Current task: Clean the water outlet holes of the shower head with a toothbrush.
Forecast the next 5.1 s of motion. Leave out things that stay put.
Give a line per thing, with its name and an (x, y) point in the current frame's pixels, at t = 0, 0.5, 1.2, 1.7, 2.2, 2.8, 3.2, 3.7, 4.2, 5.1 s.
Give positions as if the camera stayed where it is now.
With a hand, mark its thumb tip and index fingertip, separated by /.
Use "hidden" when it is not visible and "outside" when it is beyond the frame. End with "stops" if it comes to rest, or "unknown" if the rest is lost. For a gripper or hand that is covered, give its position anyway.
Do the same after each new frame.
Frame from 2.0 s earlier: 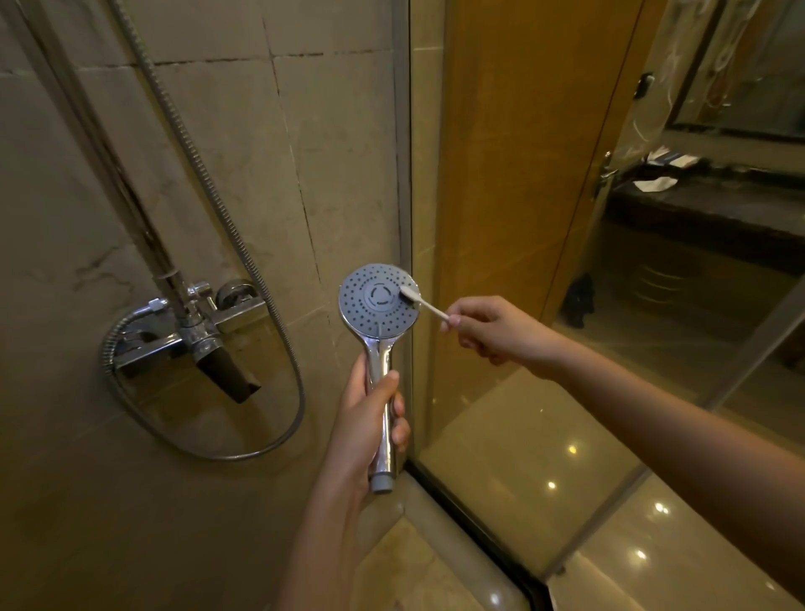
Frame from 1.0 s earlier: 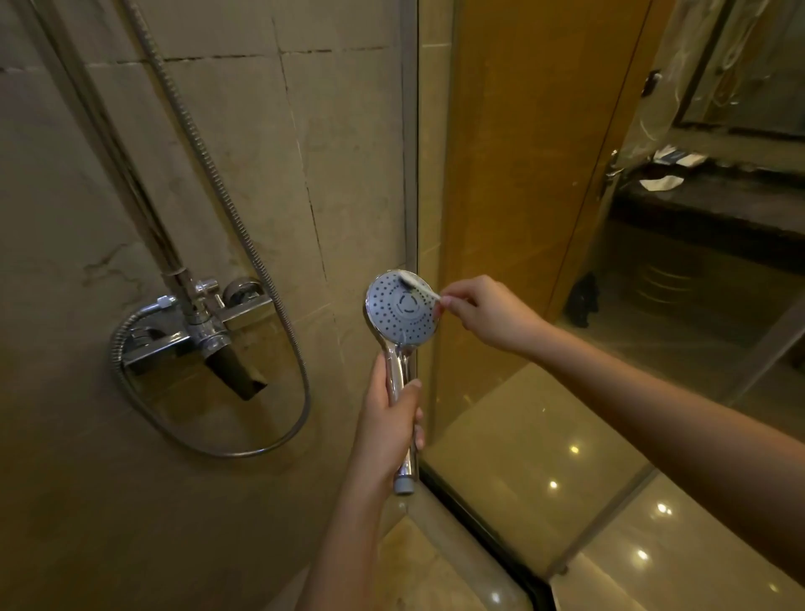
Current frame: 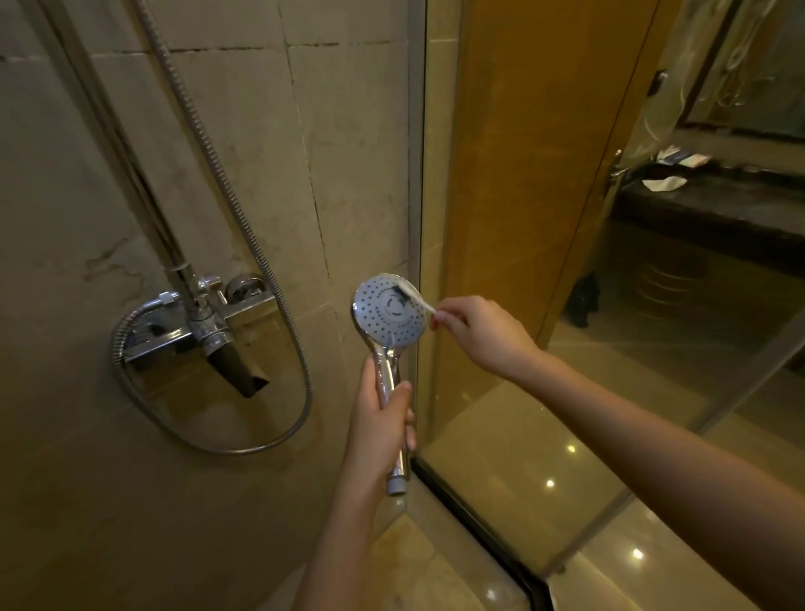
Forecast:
chrome handheld shower head: (387, 353) (390, 356) (376, 360) (384, 358) (399, 364) (381, 361) (380, 361) (378, 365) (386, 371) (193, 525)
white toothbrush: (429, 307) (430, 309) (431, 327) (430, 319) (445, 302) (430, 318) (436, 314) (445, 312) (417, 314) outside
left hand: (407, 382)/(391, 339) (410, 378)/(410, 351) (397, 380)/(396, 354) (398, 375)/(401, 369) (415, 385)/(418, 359) (402, 387)/(401, 355) (399, 385)/(401, 359) (397, 390)/(397, 361) (406, 400)/(401, 365) (220, 555)/(213, 525)
right hand: (434, 312)/(432, 330) (436, 314)/(435, 321) (435, 333)/(436, 339) (434, 325)/(439, 329) (448, 306)/(454, 311) (437, 320)/(440, 329) (440, 319)/(446, 326) (448, 316)/(451, 324) (420, 315)/(424, 322) (1, 500)/outside

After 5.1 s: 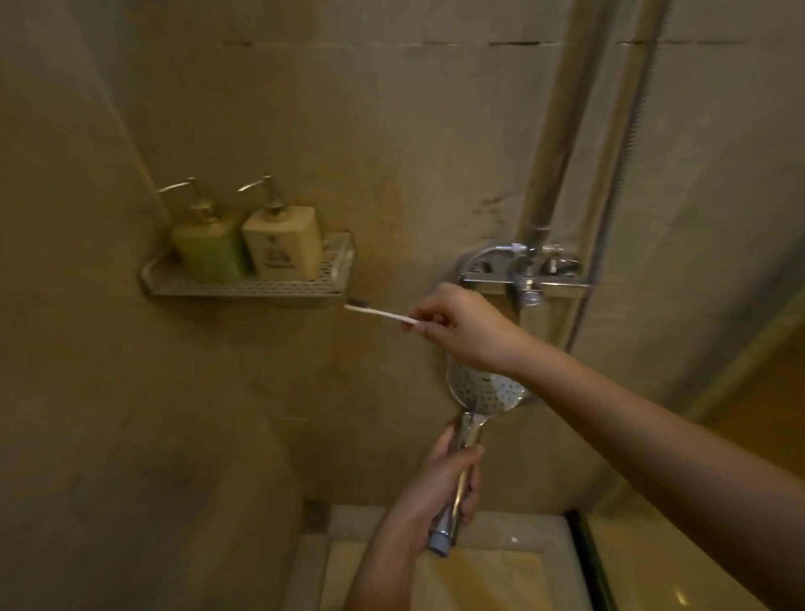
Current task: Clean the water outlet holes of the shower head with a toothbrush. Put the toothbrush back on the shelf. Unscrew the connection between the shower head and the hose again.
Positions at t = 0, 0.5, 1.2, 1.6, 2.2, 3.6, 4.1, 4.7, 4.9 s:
chrome handheld shower head: (475, 418) (415, 388) (386, 367) (401, 371) (525, 329) outside outside outside outside
white toothbrush: (400, 317) (229, 260) (235, 282) (233, 280) (265, 277) hidden hidden hidden hidden
flexible metal shower hose: (596, 258) (596, 258) (596, 258) (596, 258) (596, 258) (596, 258) (645, 51) (751, 27) (724, 128)
left hand: (484, 452)/(486, 429) (417, 417)/(415, 380) (390, 387)/(401, 367) (405, 382)/(411, 364) (524, 371)/(522, 363) outside outside outside outside
right hand: (413, 326)/(403, 328) (253, 247)/(244, 250) (255, 275)/(248, 271) (259, 272)/(249, 271) (566, 355)/(558, 350) outside outside outside outside

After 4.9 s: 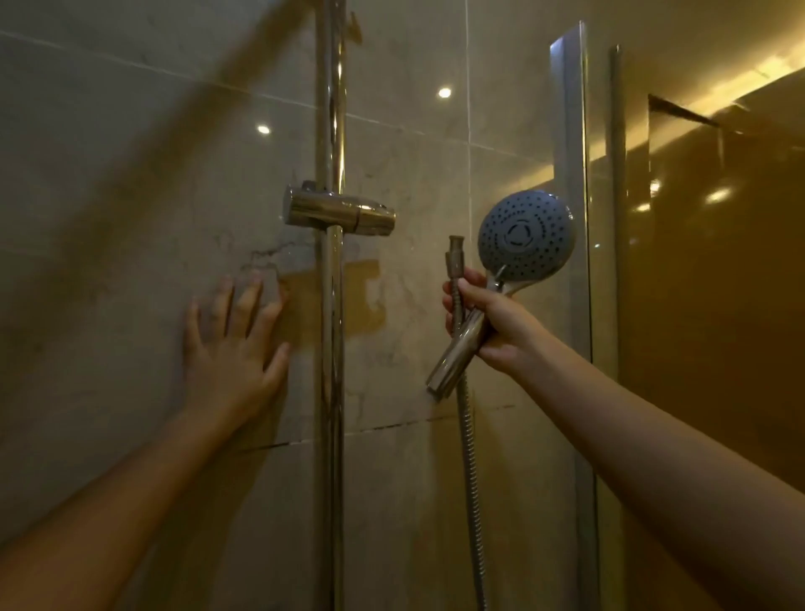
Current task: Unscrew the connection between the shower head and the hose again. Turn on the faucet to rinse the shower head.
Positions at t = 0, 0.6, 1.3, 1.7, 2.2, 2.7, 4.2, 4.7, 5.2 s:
chrome handheld shower head: (502, 282) (528, 517) outside outside outside outside outside outside outside
flexible metal shower hose: (470, 479) outside outside outside outside outside outside outside outside
left hand: (286, 347)/(276, 297) (493, 477)/(459, 438) outside outside outside outside outside outside outside
right hand: (452, 290)/(453, 272) (475, 521)/(455, 503) outside outside outside outside outside outside outside

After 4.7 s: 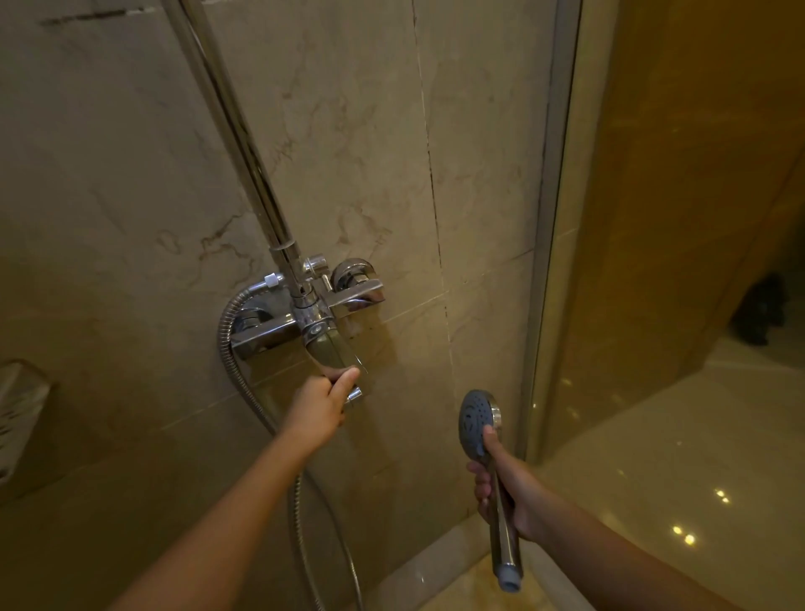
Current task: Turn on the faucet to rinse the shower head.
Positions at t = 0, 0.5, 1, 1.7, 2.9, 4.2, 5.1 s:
chrome handheld shower head: (491, 464) (497, 467) (493, 468) (493, 469) (482, 461) (511, 484) (508, 471)
flexible metal shower hose: (298, 535) (296, 534) (295, 534) (305, 538) (317, 557) outside (445, 608)
left hand: (352, 368)/(363, 377) (353, 367)/(363, 371) (353, 367)/(360, 371) (353, 367)/(359, 372) (362, 380)/(364, 413) (491, 467)/(490, 488) (500, 436)/(494, 458)
right hand: (480, 428)/(472, 470) (485, 431)/(478, 473) (482, 431)/(474, 475) (480, 432)/(470, 476) (468, 423)/(464, 466) (506, 446)/(486, 476) (500, 441)/(489, 457)

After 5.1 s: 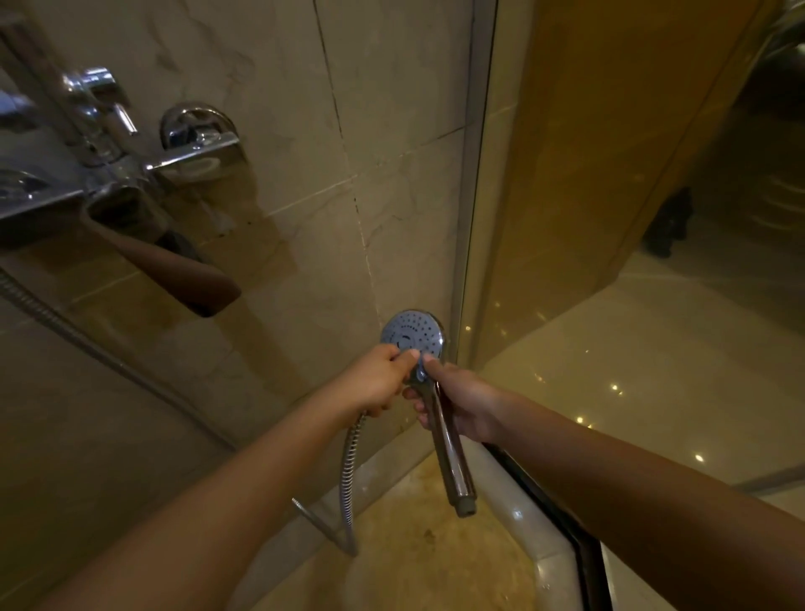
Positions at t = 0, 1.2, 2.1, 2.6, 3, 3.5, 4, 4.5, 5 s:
chrome handheld shower head: (428, 384) (446, 409) (444, 407) (433, 408) (441, 408) (455, 417) (469, 436) (466, 423) (452, 411)
flexible metal shower hose: (348, 542) (357, 543) (362, 558) (370, 557) (357, 551) (361, 556) (367, 576) (350, 556) (351, 555)
left hand: (417, 345)/(409, 371) (425, 367)/(423, 392) (413, 379)/(414, 405) (419, 364)/(419, 391) (411, 385)/(409, 413) (413, 366)/(409, 395) (436, 372)/(432, 400) (410, 381)/(403, 407) (418, 390)/(411, 416)
right hand: (419, 353)/(408, 372) (440, 380)/(425, 405) (437, 386)/(429, 393) (427, 388)/(411, 408) (439, 368)/(416, 396) (452, 372)/(430, 409) (461, 389)/(446, 435) (458, 382)/(443, 415) (450, 380)/(429, 399)

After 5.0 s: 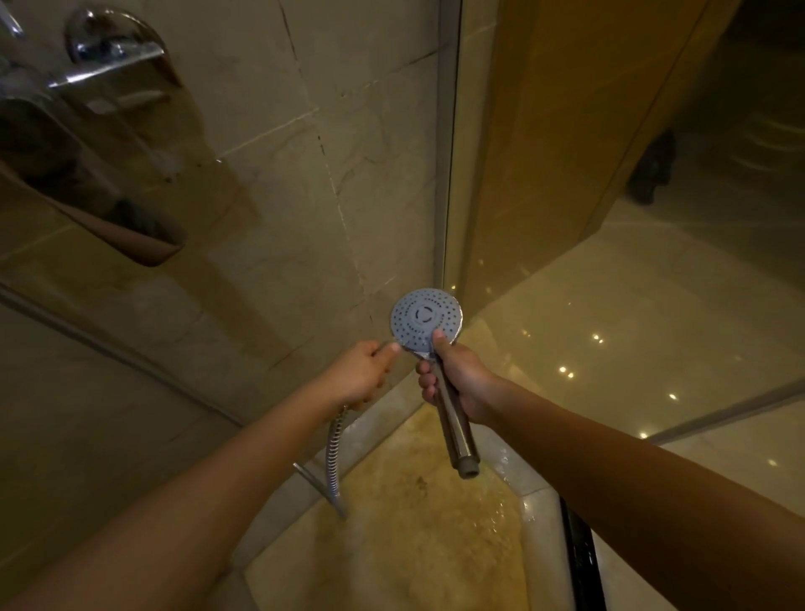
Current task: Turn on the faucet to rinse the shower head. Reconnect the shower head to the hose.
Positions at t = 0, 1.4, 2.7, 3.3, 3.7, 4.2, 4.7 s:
chrome handheld shower head: (435, 360) (435, 350) (472, 289) (615, 207) (686, 95) outside outside
flexible metal shower hose: (337, 504) (300, 489) (269, 558) outside outside outside outside
left hand: (398, 339)/(392, 366) (345, 281)/(334, 311) (364, 284)/(359, 317) (487, 337)/(501, 386) (554, 342)/(573, 393) (524, 313)/(508, 366) (515, 269)/(513, 327)
right hand: (432, 329)/(411, 350) (429, 312)/(402, 338) (451, 273)/(473, 275) (637, 148)/(594, 181) (693, 68)/(656, 89) outside outside

